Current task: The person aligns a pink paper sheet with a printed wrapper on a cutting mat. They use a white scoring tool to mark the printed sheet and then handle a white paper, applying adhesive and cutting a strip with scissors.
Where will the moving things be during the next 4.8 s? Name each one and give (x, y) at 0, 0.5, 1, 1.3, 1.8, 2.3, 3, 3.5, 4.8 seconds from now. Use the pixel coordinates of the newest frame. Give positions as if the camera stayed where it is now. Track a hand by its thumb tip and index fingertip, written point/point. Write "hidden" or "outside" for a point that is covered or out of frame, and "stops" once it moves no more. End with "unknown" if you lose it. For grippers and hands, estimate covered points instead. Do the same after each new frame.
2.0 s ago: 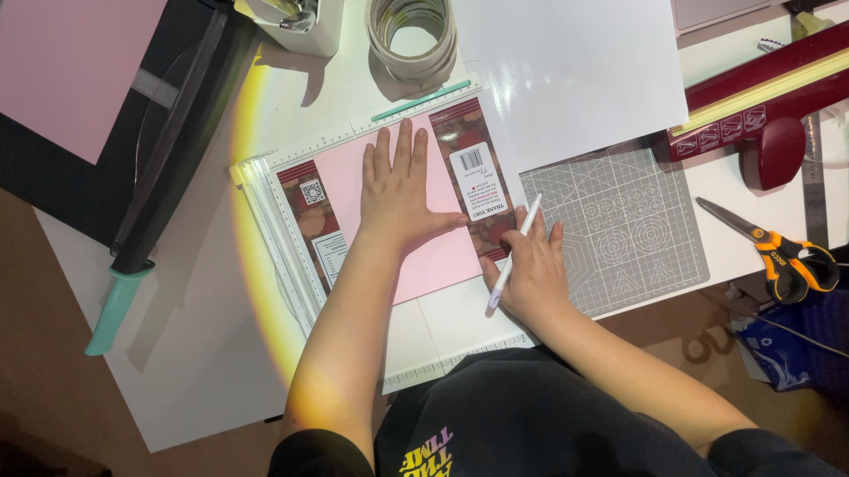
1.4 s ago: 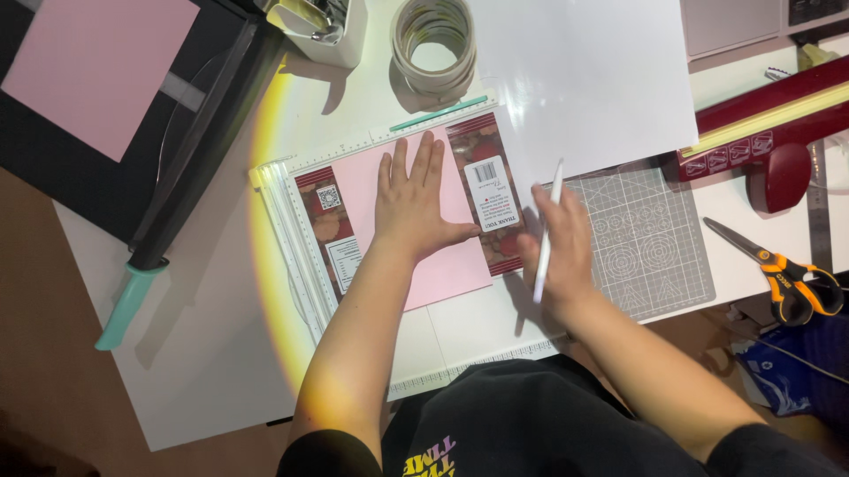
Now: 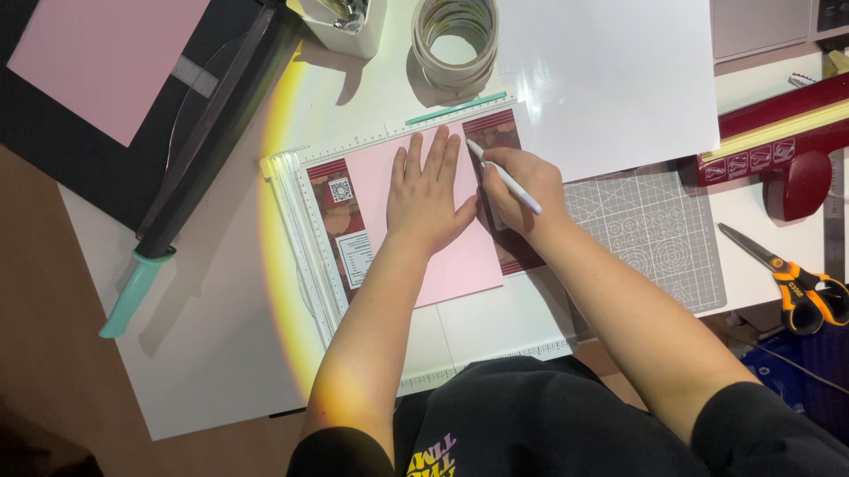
white scoring pen: (504, 176) (517, 216) (533, 259) (549, 308) (558, 338) (567, 295) (491, 171) (492, 168) (613, 277)
left hand: (475, 199)/(456, 139) (477, 199)/(455, 139) (477, 199)/(455, 140) (477, 202)/(454, 141) (487, 221)/(456, 140) (485, 216)/(456, 140) (475, 215)/(453, 141) (472, 212)/(454, 141) (479, 210)/(459, 142)
right hand: (488, 163)/(485, 152) (497, 201)/(494, 191) (507, 241)/(505, 230) (519, 290)/(516, 276) (526, 314)/(523, 302) (533, 272)/(530, 260) (480, 161)/(478, 138) (480, 154)/(476, 135) (582, 255)/(582, 238)

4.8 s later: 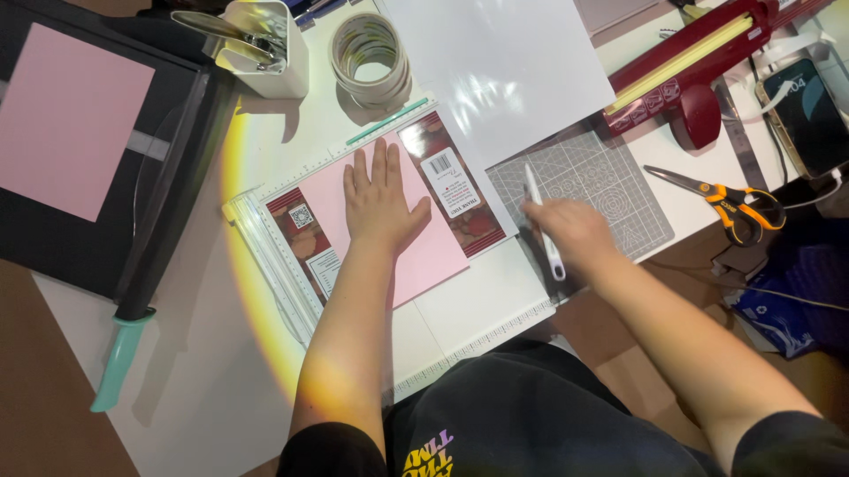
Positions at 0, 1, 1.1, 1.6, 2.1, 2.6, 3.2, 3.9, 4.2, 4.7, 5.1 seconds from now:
white scoring pen: (544, 223) hidden hidden hidden (591, 174) stops
pink paper sheet: (383, 223) (383, 223) (383, 223) (383, 223) (383, 223) (383, 223) (383, 223) (383, 223) (383, 223) (381, 225) (416, 213)
red printed wrapper sheet with white back: (451, 184) (451, 184) (451, 184) (451, 184) (451, 184) (451, 184) (451, 184) (446, 186) (443, 186) (439, 197) (472, 191)
thin roll of adhesive tape: (369, 52) (369, 52) (369, 52) (369, 52) (369, 52) (360, 52) (449, 15) stops
left hand: (425, 203)/(393, 150) (426, 202)/(392, 148) (427, 203)/(392, 148) (425, 201)/(391, 150) (423, 192)/(388, 146) (500, 197)/(482, 180) (506, 185)/(479, 146) (426, 190)/(378, 190) (420, 213)/(391, 190) (422, 215)/(389, 190) (487, 208)/(435, 170)
right hand: (530, 224)/(527, 209) (544, 159)/(542, 153) (535, 145)/(534, 144) (522, 132)/(525, 131) (459, 109)/(457, 95) (399, 70)/(388, 68) (478, 34)/(471, 40) (470, 185)/(481, 153) (465, 169)/(457, 161) (431, 184)/(420, 185) (507, 180)/(477, 180)

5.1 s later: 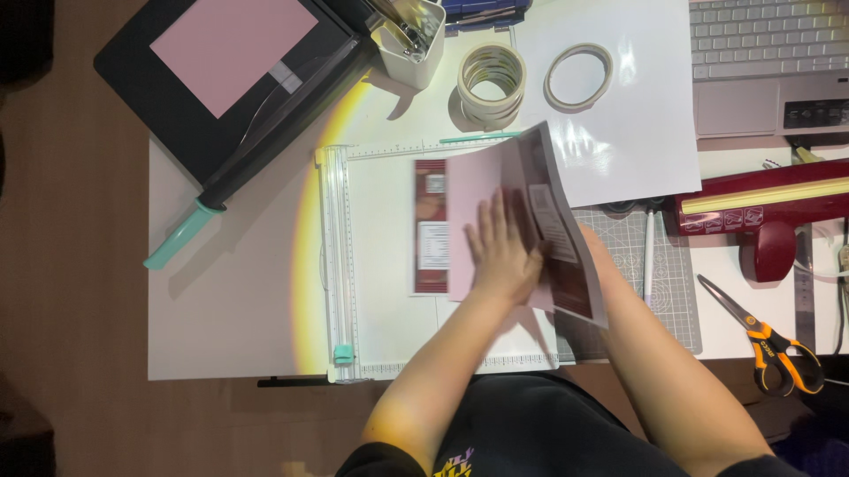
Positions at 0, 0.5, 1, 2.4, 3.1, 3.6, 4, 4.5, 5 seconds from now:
pink paper sheet: (480, 225) (496, 218) (511, 211) stops
red printed wrapper sheet with white back: (537, 228) (538, 267) (515, 278) (520, 285) (532, 293) (533, 287) (537, 281) (534, 288) (537, 289)
white paper trimmer scoring board: (438, 257) (438, 257) (438, 257) (386, 260) (380, 257) (380, 257) (388, 261) (364, 271) (361, 269)
left hand: (544, 247)/(513, 196) (513, 309)/(506, 262) (515, 282)/(517, 252) (363, 260)/(357, 239) (420, 248)/(415, 232) (394, 265)/(390, 255) (382, 274)/(380, 267) (434, 268)/(432, 261) (461, 280)/(464, 276)
right hand: (572, 231)/(545, 220) (519, 313)/(518, 261) (499, 382)/(496, 297) (534, 339)/(509, 309) (547, 347)/(519, 322) (556, 338)/(523, 315) (543, 333)/(516, 308) (552, 338)/(522, 316) (547, 339)/(517, 318)

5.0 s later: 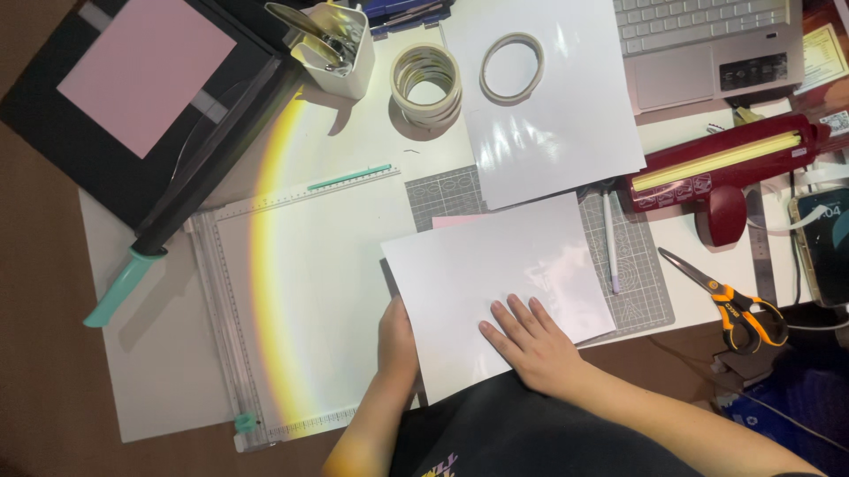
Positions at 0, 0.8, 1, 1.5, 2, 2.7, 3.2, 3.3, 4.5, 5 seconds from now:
red printed wrapper sheet with white back: (499, 291) (524, 284) (531, 284) (527, 287) (527, 283) (527, 283) (527, 283) (527, 283) (524, 281) (516, 268)
thin roll of adhesive tape: (512, 68) (512, 68) (512, 68) (512, 68) (512, 68) (521, 55) (514, 34) (513, 30) (506, 40) (506, 40)
stack of glossy white sheets: (544, 85) (544, 85) (544, 85) (540, 85) (545, 79) (552, 65) (548, 45) (548, 42) (550, 50) (549, 63)
black scissors: hidden hidden hidden hidden (585, 178) (585, 178) (585, 178) (585, 178) (585, 178) (572, 165)
left hand: (418, 298)/(423, 291) (466, 309)/(430, 283) (465, 312)/(413, 272) (540, 310)/(531, 275) (542, 298)/(530, 263) (543, 299)/(530, 264) (542, 299)/(532, 261) (542, 299)/(532, 260) (543, 298)/(530, 259) (537, 281)/(525, 244)
right hand: (516, 339)/(484, 324) (540, 317)/(536, 289) (601, 234)/(603, 213) (608, 100)/(641, 81) (608, 99)/(613, 78) (619, 81)/(623, 58) (616, 52)/(615, 28) (616, 48)/(616, 29) (529, 71)/(517, 51) (550, 208)/(548, 192)

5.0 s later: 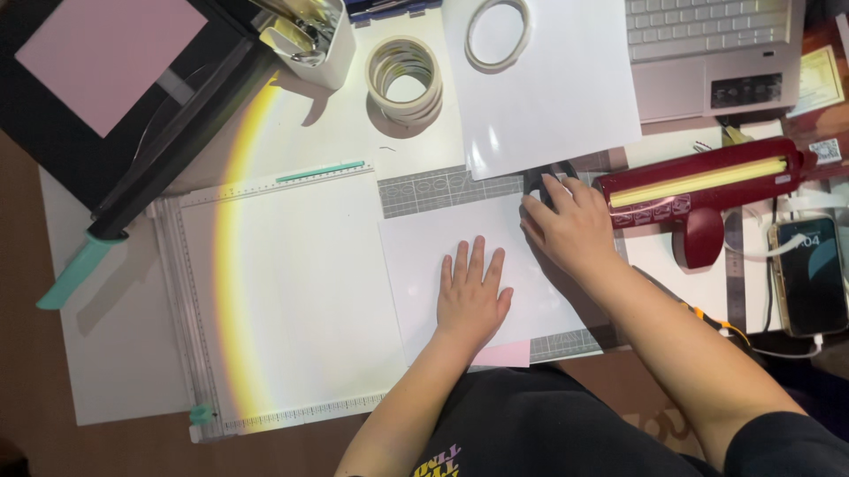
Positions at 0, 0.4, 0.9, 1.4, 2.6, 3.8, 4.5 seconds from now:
black scissors: (548, 176) (552, 176) (558, 209) (697, 303) (368, 159) (348, 138) (348, 138)
left hand: (509, 290)/(500, 251) (510, 291)/(500, 252) (510, 292)/(500, 252) (508, 293)/(499, 252) (506, 298)/(492, 267) (507, 298)/(493, 282) (505, 299)/(501, 258)
right hand: (527, 216)/(527, 200) (536, 209)/(540, 200) (571, 239)/(581, 228) (727, 350)/(748, 360) (403, 195)/(418, 195) (423, 219)/(422, 193) (582, 286)/(586, 274)

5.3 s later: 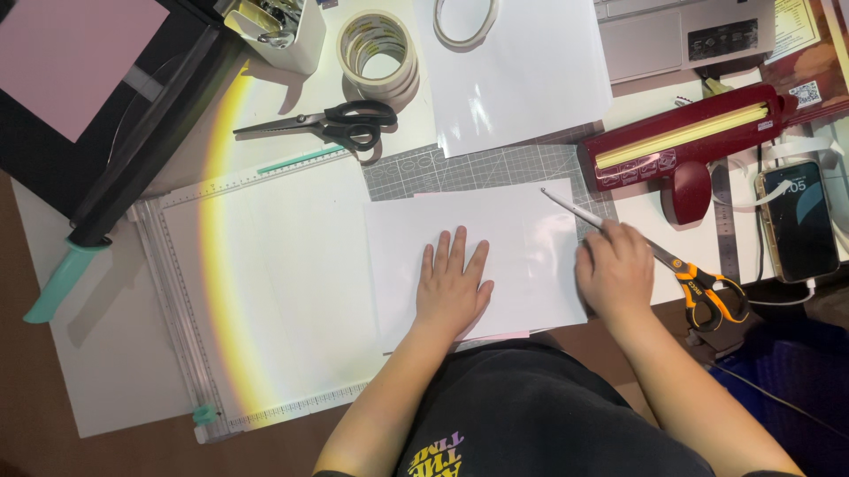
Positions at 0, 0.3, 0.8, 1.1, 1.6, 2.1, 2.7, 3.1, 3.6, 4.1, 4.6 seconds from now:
white scoring pen: (578, 212) (581, 214) (622, 235) stops
pink paper sheet: (494, 337) (494, 337) (494, 337) (494, 337) (494, 337) (447, 198) (447, 193) (454, 190) (620, 221) (686, 185) (723, 156)
red printed wrapper sheet with white back: (475, 265) (474, 264) (472, 264) (472, 266) (472, 282) (471, 269) (476, 269) (473, 264) (474, 256) (464, 251) (465, 254)
left hand: (489, 282)/(483, 244) (491, 284)/(483, 245) (491, 286)/(483, 247) (489, 283)/(479, 251) (513, 354)/(505, 289) (500, 336)/(516, 284) (514, 341)/(516, 288) (510, 335)/(521, 287) (509, 330)/(520, 284) (506, 328)/(516, 279) (505, 323)/(510, 275)
right hand: (584, 246)/(588, 237) (583, 243)/(585, 230) (585, 276)/(591, 262) (562, 306)/(595, 271) (563, 291)/(571, 277) (559, 317)/(556, 312) (525, 334)/(536, 315) (513, 329)/(515, 342) (673, 266)/(669, 263) (729, 251)/(748, 233) (751, 211)/(770, 204)

